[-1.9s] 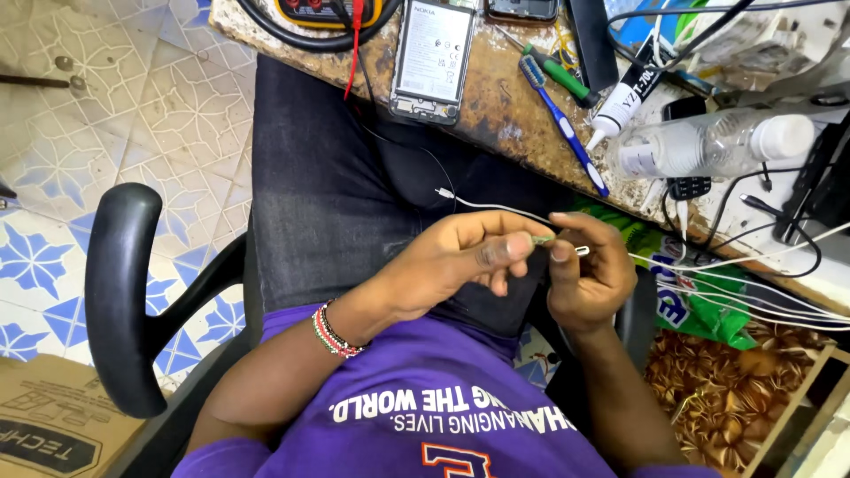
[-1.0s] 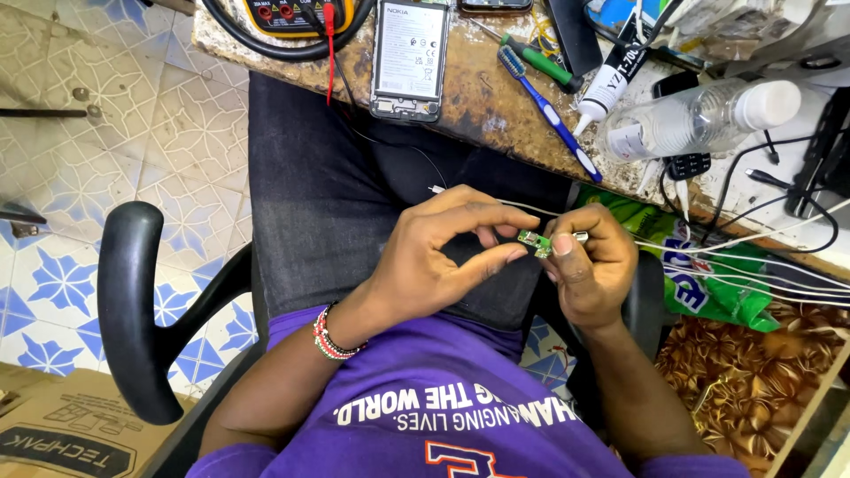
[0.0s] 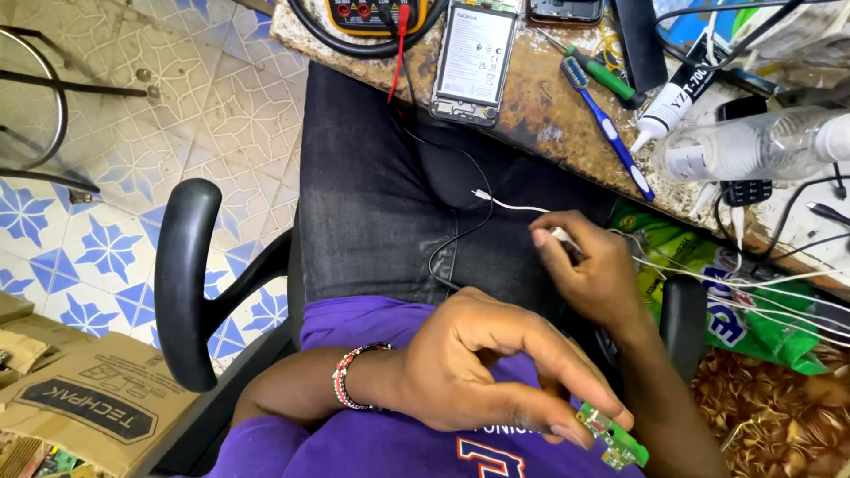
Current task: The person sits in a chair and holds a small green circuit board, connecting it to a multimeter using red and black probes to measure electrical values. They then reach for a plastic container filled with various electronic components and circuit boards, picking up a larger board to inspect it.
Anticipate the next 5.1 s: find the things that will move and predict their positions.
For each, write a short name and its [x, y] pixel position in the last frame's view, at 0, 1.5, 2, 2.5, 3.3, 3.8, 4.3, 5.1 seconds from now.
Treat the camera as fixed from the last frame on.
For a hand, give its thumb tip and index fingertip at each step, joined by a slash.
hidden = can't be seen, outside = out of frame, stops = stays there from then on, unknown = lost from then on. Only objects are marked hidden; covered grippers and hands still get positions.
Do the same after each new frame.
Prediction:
small green circuit board: [612, 437] [602, 437] [600, 436] [601, 432] [599, 425] [598, 413] [575, 245] [595, 251]
white USB charging cable: [562, 235] [522, 251] [527, 245] [533, 244] [570, 248] [577, 250] [609, 263] [639, 260]
left hand: [575, 438]/[605, 398] [563, 440]/[594, 404] [559, 435]/[590, 403] [563, 435]/[591, 397] [563, 427]/[588, 393] [563, 414]/[589, 380] [564, 249]/[571, 219] [577, 274]/[585, 224]
right hand: [538, 236]/[533, 229] [509, 261]/[503, 240] [514, 254]/[506, 232] [516, 251]/[510, 231] [545, 241]/[541, 234] [554, 241]/[550, 234] [581, 258]/[600, 228] [616, 255]/[610, 255]

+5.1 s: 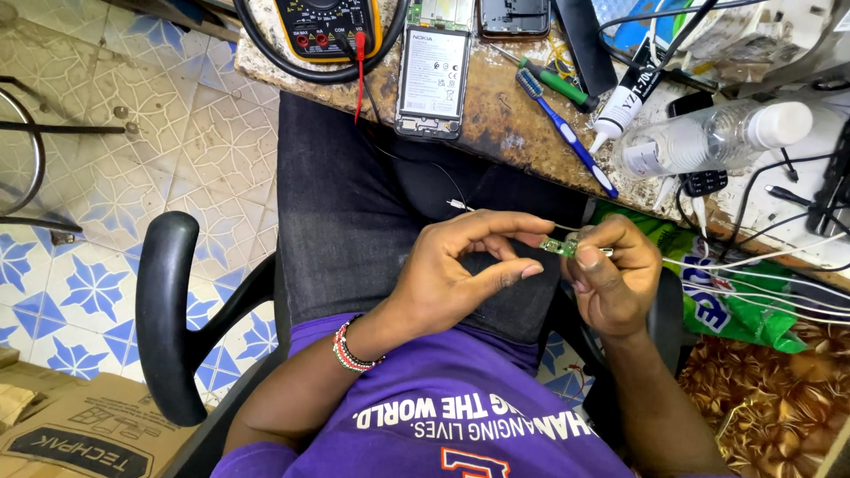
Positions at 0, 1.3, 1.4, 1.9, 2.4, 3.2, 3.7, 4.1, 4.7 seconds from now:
small green circuit board: [560, 247] [586, 363] [579, 356] [558, 357] [548, 358] [549, 369] [543, 362] [537, 354] [538, 351]
white USB charging cable: [604, 252] [673, 378] [669, 369] [649, 363] [642, 345] [654, 366] [646, 356] [630, 343] [625, 340]
left hand: [542, 270]/[545, 222] [534, 396]/[544, 357] [532, 398]/[539, 348] [506, 390]/[511, 348] [499, 381]/[505, 344] [507, 390]/[499, 359] [506, 381]/[503, 345] [507, 368]/[520, 322] [508, 363]/[520, 319]
right hand: [583, 249]/[578, 250] [608, 377]/[605, 318] [604, 362]/[609, 303] [582, 363]/[588, 295] [574, 362]/[584, 330] [591, 380]/[577, 341] [582, 366]/[580, 330] [572, 355]/[577, 342] [568, 349]/[575, 343]

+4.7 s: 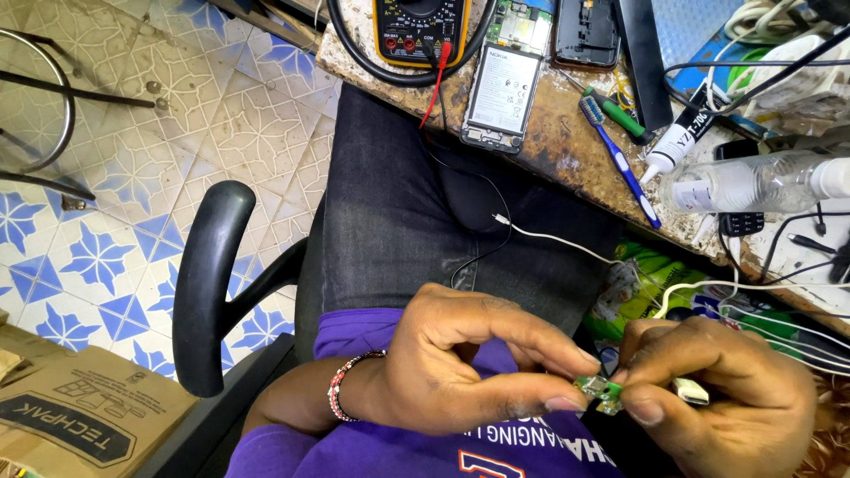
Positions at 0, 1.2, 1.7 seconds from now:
small green circuit board: [600, 393] [567, 289] [566, 292]
white USB charging cable: [691, 392] [593, 302] [590, 300]
left hand: [576, 402]/[588, 358] [551, 294]/[560, 270] [561, 307]/[570, 265]
right hand: [632, 394]/[630, 387] [597, 310]/[609, 288] [595, 308]/[606, 281]

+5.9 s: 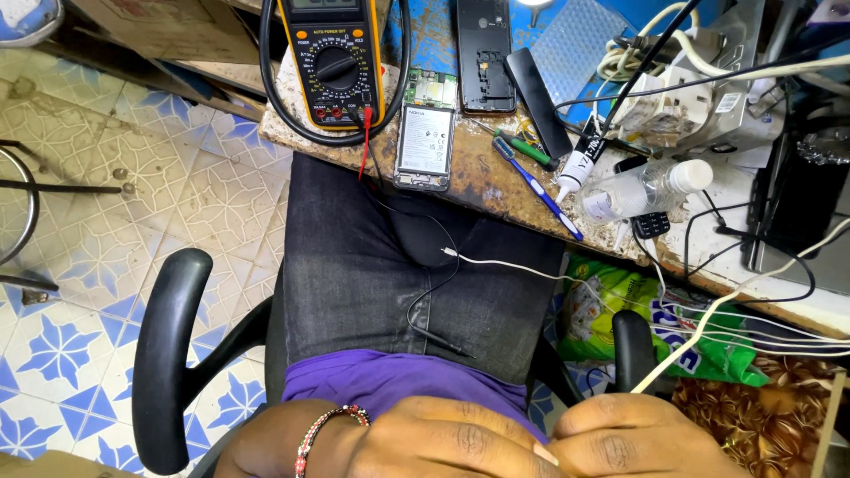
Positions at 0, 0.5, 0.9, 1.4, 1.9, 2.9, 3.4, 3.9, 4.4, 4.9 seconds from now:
white USB charging cable: hidden hidden hidden [512, 188] [498, 174] [520, 169] stops
red multimeter probe with lead: [363, 159] [363, 159] [363, 159] [363, 159] [363, 159] [394, 184] [383, 259] hidden hidden [472, 103]
black multimeter probe with lead: [442, 343] [442, 343] [442, 343] [442, 343] [442, 343] [442, 343] [431, 321] [420, 302] [507, 277] [614, 263]
left hand: [478, 468]/[538, 459] [478, 467]/[539, 461] outside/[537, 472] [501, 185]/[497, 169] [444, 256]/[444, 238] [407, 217]/[408, 209] [420, 363]/[438, 234] [481, 300]/[458, 334] [467, 405]/[515, 248] [444, 207]/[457, 181]

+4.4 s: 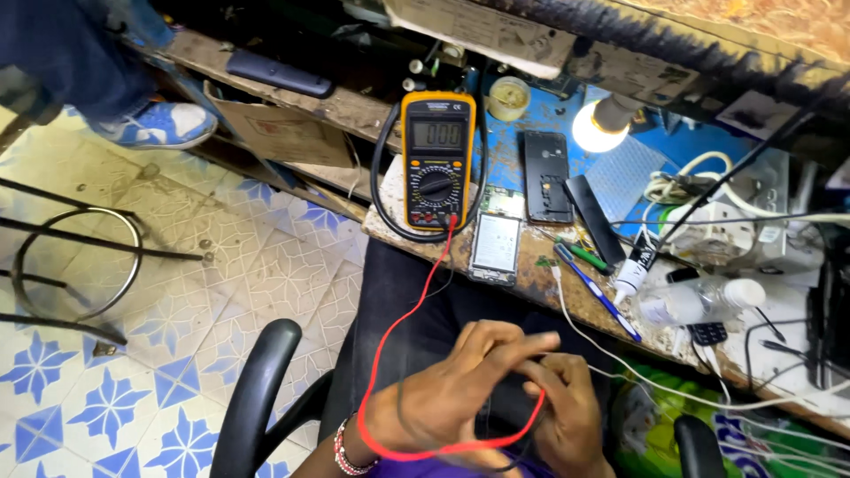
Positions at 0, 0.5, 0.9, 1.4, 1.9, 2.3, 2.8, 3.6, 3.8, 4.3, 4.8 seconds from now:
white USB charging cable: [556, 274] [556, 274] [556, 274] [542, 293] [533, 297] stops
red multimeter probe with lead: [534, 412] [552, 222] [531, 239] [503, 255] [532, 247] [540, 242] [540, 244] [541, 249] [540, 251] [539, 252] [537, 257]
black multimeter probe with lead: [538, 365] [634, 363] [587, 289] [568, 291] [551, 298] [545, 294] [544, 294] [584, 292] [581, 290] stops
left hand: [505, 476]/[546, 339] [485, 299]/[495, 278] [496, 302]/[495, 277] [496, 303]/[493, 288] [524, 293]/[524, 279] [528, 287]/[526, 277] [526, 293]/[527, 282] stops
right hand: [531, 389]/[521, 360] [670, 400]/[664, 323] [567, 306]/[560, 295] [551, 306]/[546, 295] [532, 311]/[532, 306] [529, 312]/[530, 304] [530, 314]/[528, 302] [562, 286]/[555, 282] [557, 282]/[549, 277] stops

